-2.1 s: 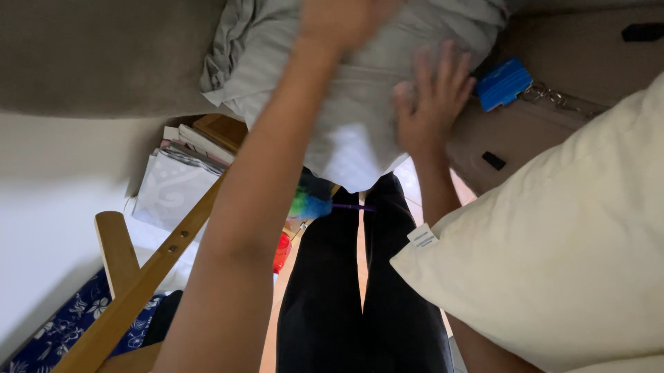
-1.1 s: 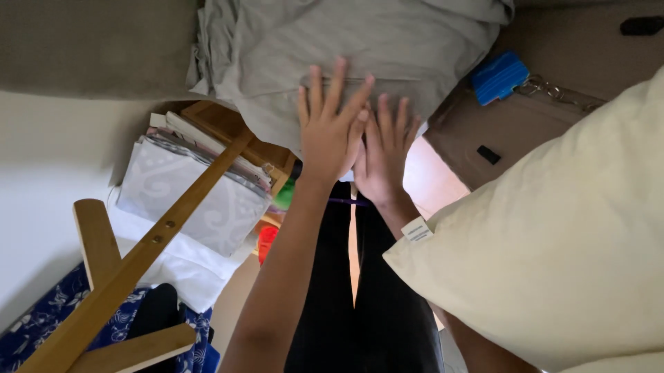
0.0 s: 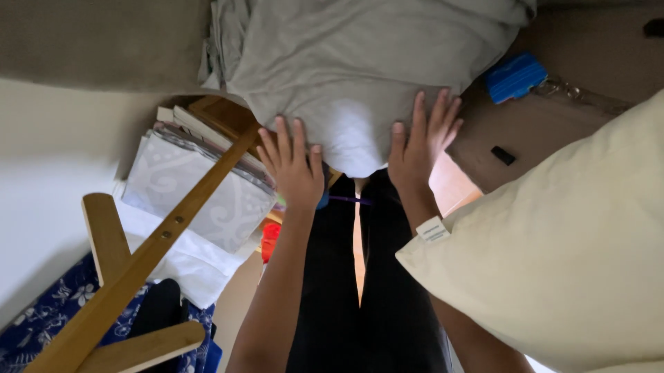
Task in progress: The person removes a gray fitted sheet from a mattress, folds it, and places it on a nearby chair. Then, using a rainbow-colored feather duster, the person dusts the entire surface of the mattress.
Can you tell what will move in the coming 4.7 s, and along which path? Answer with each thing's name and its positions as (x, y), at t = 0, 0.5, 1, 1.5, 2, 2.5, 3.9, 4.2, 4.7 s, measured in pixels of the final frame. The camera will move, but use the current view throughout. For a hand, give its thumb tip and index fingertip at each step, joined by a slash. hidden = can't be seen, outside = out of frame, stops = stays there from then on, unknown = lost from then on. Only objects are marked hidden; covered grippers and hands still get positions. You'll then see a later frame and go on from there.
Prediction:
rainbow feather duster: (324, 198) (324, 198) (324, 198) (324, 198) (291, 188) (300, 221) outside outside outside
left hand: (320, 146)/(302, 121) (308, 194)/(297, 164) (310, 204)/(313, 184) (315, 211)/(316, 197) (311, 199)/(311, 193) (335, 230)/(329, 232) outside outside/(571, 368) (598, 367)/(625, 352)
right hand: (393, 124)/(417, 94) (372, 163)/(397, 137) (363, 221)/(379, 200) (369, 229)/(376, 208) (360, 235)/(368, 214) (356, 249)/(370, 234) outside outside outside

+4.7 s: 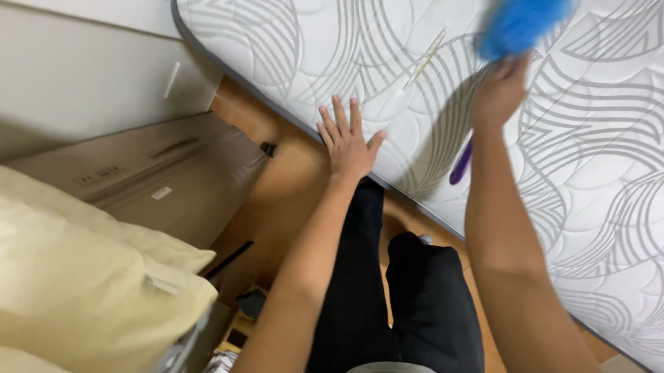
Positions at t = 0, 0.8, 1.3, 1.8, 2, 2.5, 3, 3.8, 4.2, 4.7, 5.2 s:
rainbow feather duster: (522, 23) (549, 138) outside (470, 216) (498, 197) (645, 264) (572, 248) outside outside outside outside
left hand: (381, 130)/(351, 99) (393, 160)/(367, 146) (488, 211)/(470, 185) (467, 198)/(465, 186) (498, 200)/(484, 190) (486, 225)/(487, 193) (570, 256)/(564, 222) (643, 338)/(640, 302) (627, 335)/(629, 301) outside outside
right hand: (502, 63)/(505, 52) (510, 224)/(507, 213) (616, 314)/(605, 308) (504, 307)/(502, 288) (486, 295)/(479, 290) (578, 324)/(599, 315) (546, 319)/(550, 307) outside outside outside outside

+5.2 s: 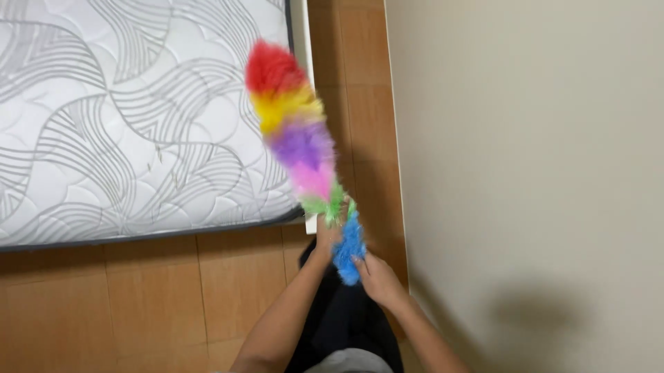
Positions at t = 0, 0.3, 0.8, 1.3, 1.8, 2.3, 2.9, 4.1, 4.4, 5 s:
rainbow feather duster: (314, 184) (269, 183) outside outside outside outside outside outside outside outside
left hand: (343, 206)/(345, 206) (273, 184)/(261, 187) (281, 164)/(241, 170) (263, 110)/(243, 135) outside/(254, 27) outside/(257, 4) outside outside outside outside
right hand: (356, 259)/(355, 254) (344, 212)/(323, 198) outside outside outside outside outside outside outside outside

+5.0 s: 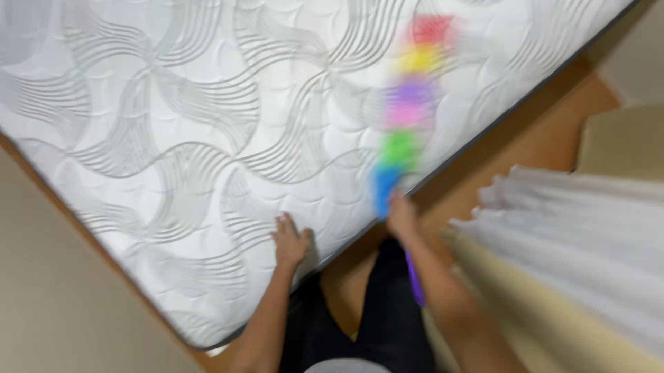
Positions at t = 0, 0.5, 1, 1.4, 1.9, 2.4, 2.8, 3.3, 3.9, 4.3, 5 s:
rainbow feather duster: (405, 124) (545, 36) outside outside outside outside outside outside (370, 119) outside outside
left hand: (310, 234)/(289, 216) (382, 184)/(348, 180) (384, 144)/(342, 159) (463, 19)/(424, 8) outside outside outside (455, 12)/(416, 12) (379, 131)/(391, 120) (457, 70)/(431, 77) (389, 161)/(370, 165)
right hand: (394, 202)/(390, 196) (504, 110)/(505, 101) (561, 55)/(564, 46) outside outside outside outside outside (460, 106)/(450, 119) (559, 5)/(553, 2) (548, 20)/(542, 17)

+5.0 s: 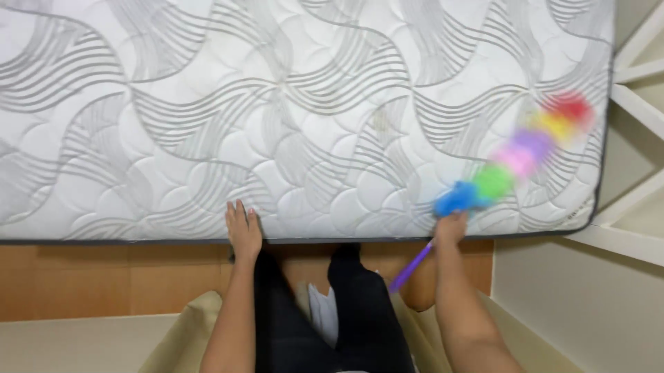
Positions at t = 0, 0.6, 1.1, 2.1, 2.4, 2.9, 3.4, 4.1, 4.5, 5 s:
rainbow feather duster: (510, 166) (98, 201) (175, 88) outside outside outside outside (52, 34) (49, 8) outside
left hand: (253, 212)/(239, 201) (81, 249)/(84, 242) (53, 221)/(47, 218) outside outside outside outside outside outside outside
right hand: (450, 209)/(451, 202) (202, 228)/(192, 220) (191, 183)/(196, 169) outside outside outside outside outside outside outside

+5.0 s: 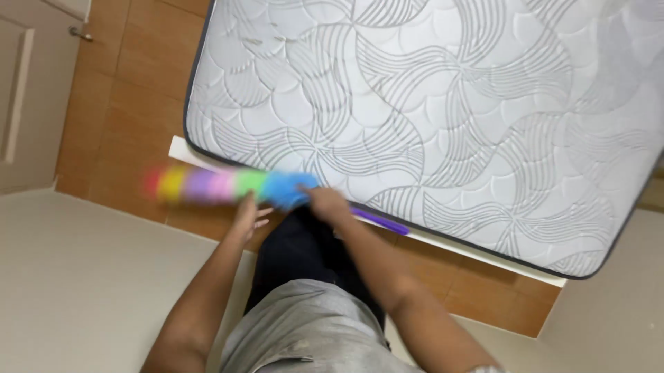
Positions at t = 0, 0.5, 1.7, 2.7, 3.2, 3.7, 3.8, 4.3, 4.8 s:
rainbow feather duster: (230, 186) (214, 149) outside outside outside outside outside outside outside
left hand: (260, 198)/(269, 197) (247, 165)/(252, 166) outside outside outside outside outside outside outside
right hand: (319, 198)/(306, 187) (262, 250)/(260, 235) outside outside outside outside outside outside outside

